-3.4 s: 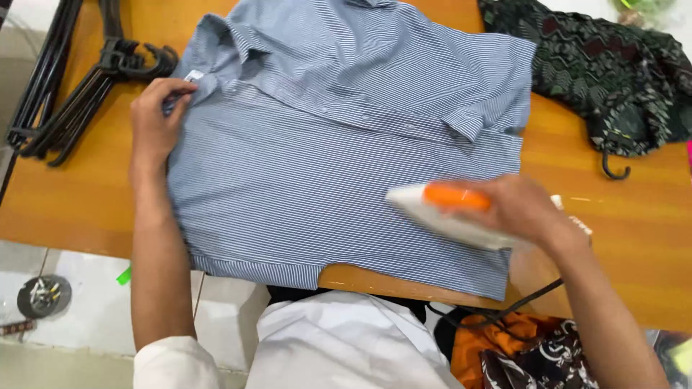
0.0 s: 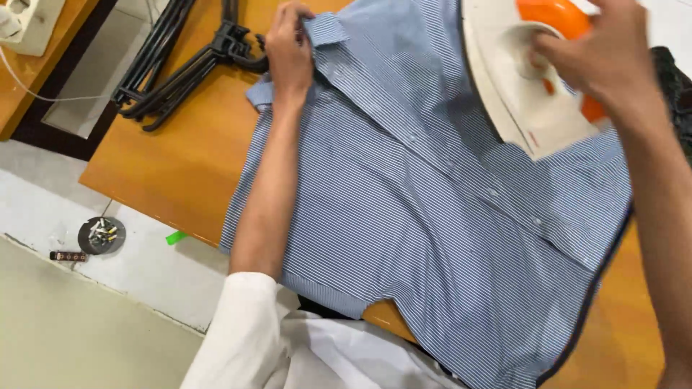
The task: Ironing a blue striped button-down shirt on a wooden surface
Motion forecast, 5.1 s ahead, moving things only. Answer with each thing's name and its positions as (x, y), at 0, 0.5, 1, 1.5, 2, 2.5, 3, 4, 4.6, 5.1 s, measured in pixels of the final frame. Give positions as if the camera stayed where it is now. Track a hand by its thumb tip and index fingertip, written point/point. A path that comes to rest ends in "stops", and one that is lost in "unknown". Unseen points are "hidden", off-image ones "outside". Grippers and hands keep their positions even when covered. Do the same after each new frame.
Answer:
white and orange clothes iron: (532, 70) (420, 41) (412, 35) (401, 35) (412, 31) (425, 32) (457, 46) (593, 109) (645, 152) (673, 177)
blue striped button-down shirt: (432, 189) (419, 167) stops
left hand: (303, 31)/(314, 15) (293, 41)/(300, 25) (296, 45)/(307, 25) (296, 54)/(304, 24) (294, 57)/(304, 24) (298, 58)/(303, 30) (293, 55)/(302, 27) (294, 57)/(303, 29) (295, 52)/(303, 28) (298, 48)/(304, 26)
right hand: (541, 33)/(562, 11) (391, 8)/outside (382, 1)/outside (369, 9)/outside outside outside (430, 8)/outside (574, 71)/(604, 58) (639, 114)/(674, 104) (672, 137)/outside

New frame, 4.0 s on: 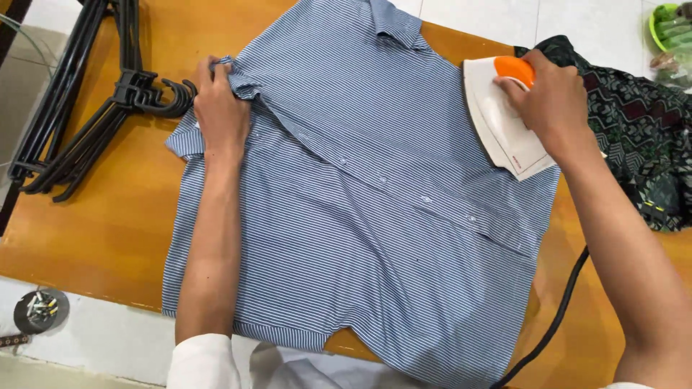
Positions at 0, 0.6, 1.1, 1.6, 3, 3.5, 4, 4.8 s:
white and orange clothes iron: (515, 115) (565, 145) (591, 165) (380, 89) (403, 125) (484, 168) (519, 178) (559, 170)
right hand: (492, 82)/(516, 67) (554, 113)/(581, 99) (584, 130)/(611, 110) (355, 60)/(359, 31) (378, 110)/(381, 80) (467, 154)/(473, 125) (505, 157)/(512, 131) (549, 131)/(572, 114)

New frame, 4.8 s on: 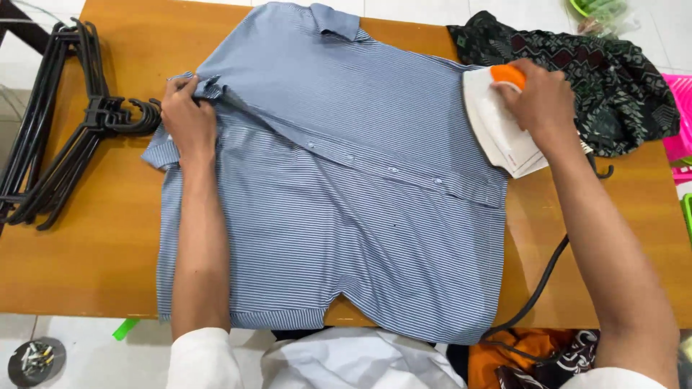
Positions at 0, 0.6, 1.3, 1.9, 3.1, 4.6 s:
white and orange clothes iron: (510, 118) (472, 104) (280, 79) (273, 71) (285, 61) (304, 97)
left hand: (195, 102)/(197, 76) (197, 99)/(197, 75) (194, 109)/(196, 92) (194, 111)/(194, 96) (196, 117)/(194, 100) (191, 111)/(193, 93)
right hand: (492, 84)/(509, 66) (456, 81)/(461, 55) (242, 58)/(241, 33) (239, 56)/(237, 30) (251, 33)/(257, 12) (276, 89)/(271, 61)

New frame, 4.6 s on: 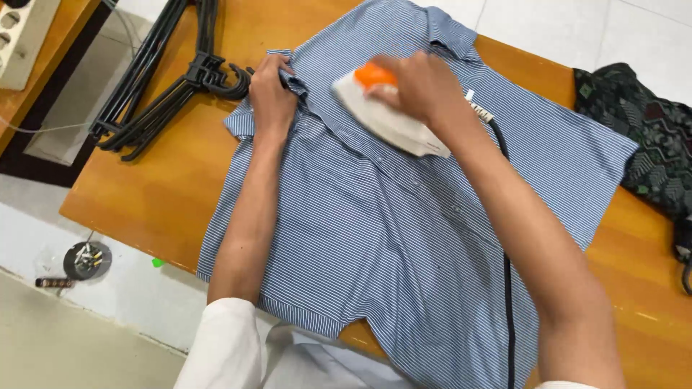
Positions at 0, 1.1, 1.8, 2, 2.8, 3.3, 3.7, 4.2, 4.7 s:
white and orange clothes iron: (394, 110) (495, 155) (580, 182) (610, 196) (633, 209) (688, 302) outside (520, 116) (397, 65)
blue striped button-down shirt: (405, 194) (397, 185) (392, 180) (390, 179) (401, 181) (390, 182) (389, 186) (402, 192) (402, 192)
left hand: (280, 89)/(288, 75) (279, 82)/(289, 72) (282, 78)/(292, 69) (282, 78)/(291, 69) (283, 82)/(292, 72) (284, 81)/(292, 63) (550, 280)/(566, 234) (427, 136)/(430, 134) (332, 100)/(315, 74)
right hand: (369, 95)/(373, 65) (475, 142)/(478, 112) (566, 163)/(585, 136) (599, 158)/(636, 142) (628, 171)/(651, 160) (684, 260)/outside outside (497, 80)/(523, 47) (371, 33)/(385, 10)

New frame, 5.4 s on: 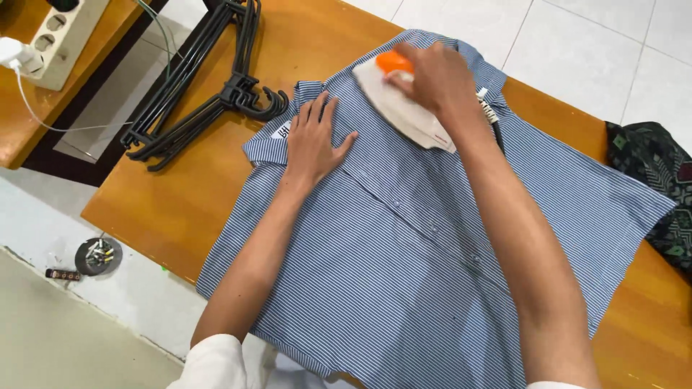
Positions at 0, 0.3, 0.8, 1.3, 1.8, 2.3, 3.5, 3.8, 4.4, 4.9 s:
white and orange clothes iron: (407, 99) (405, 99) (401, 99) (395, 113) (386, 120) (404, 133) (411, 154) (459, 145) (507, 177) (547, 193)
left hand: (358, 132)/(336, 99) (350, 124)/(326, 95) (321, 109)/(318, 87) (320, 109)/(320, 87) (318, 107)/(319, 87) (326, 112)/(327, 96) (324, 121)/(331, 99) (330, 118)/(332, 101) (347, 121)/(332, 100) (345, 120)/(332, 100)
right hand: (382, 80)/(396, 53) (380, 74)/(396, 49) (374, 83)/(386, 55) (371, 100)/(378, 68) (363, 106)/(372, 74) (378, 115)/(393, 87) (386, 145)/(393, 110) (439, 115)/(463, 94) (488, 153)/(510, 129) (527, 160)/(563, 145)

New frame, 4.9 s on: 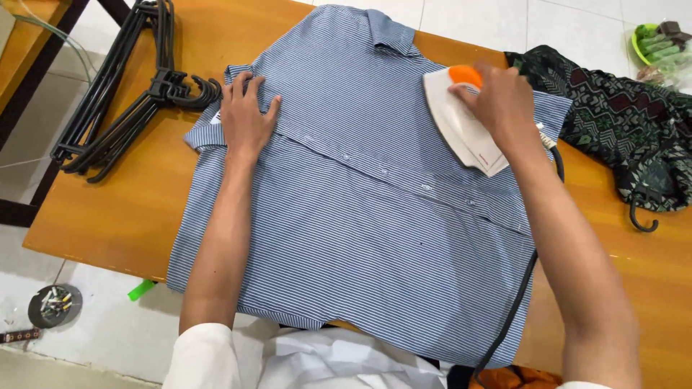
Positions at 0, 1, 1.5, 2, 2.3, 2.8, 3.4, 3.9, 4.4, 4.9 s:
white and orange clothes iron: (470, 117) (535, 146) (568, 152) (446, 88) (357, 62) (343, 55) (331, 66) (322, 74) (326, 74) (328, 76)
left hand: (279, 95)/(262, 79) (278, 93)/(262, 78) (278, 96)/(262, 78) (275, 93)/(260, 75) (271, 95)/(259, 76) (260, 90)/(253, 72) (258, 92)/(249, 73) (256, 94)/(247, 74) (255, 94)/(250, 75) (255, 96)/(253, 75)
right hand: (446, 91)/(472, 72) (518, 117)/(547, 101) (551, 120)/(576, 105) (425, 62)/(438, 38) (330, 35)/(338, 14) (316, 33)/(321, 10) (301, 55)/(302, 29) (296, 67)/(294, 39) (302, 68)/(301, 41) (298, 67)/(301, 40)

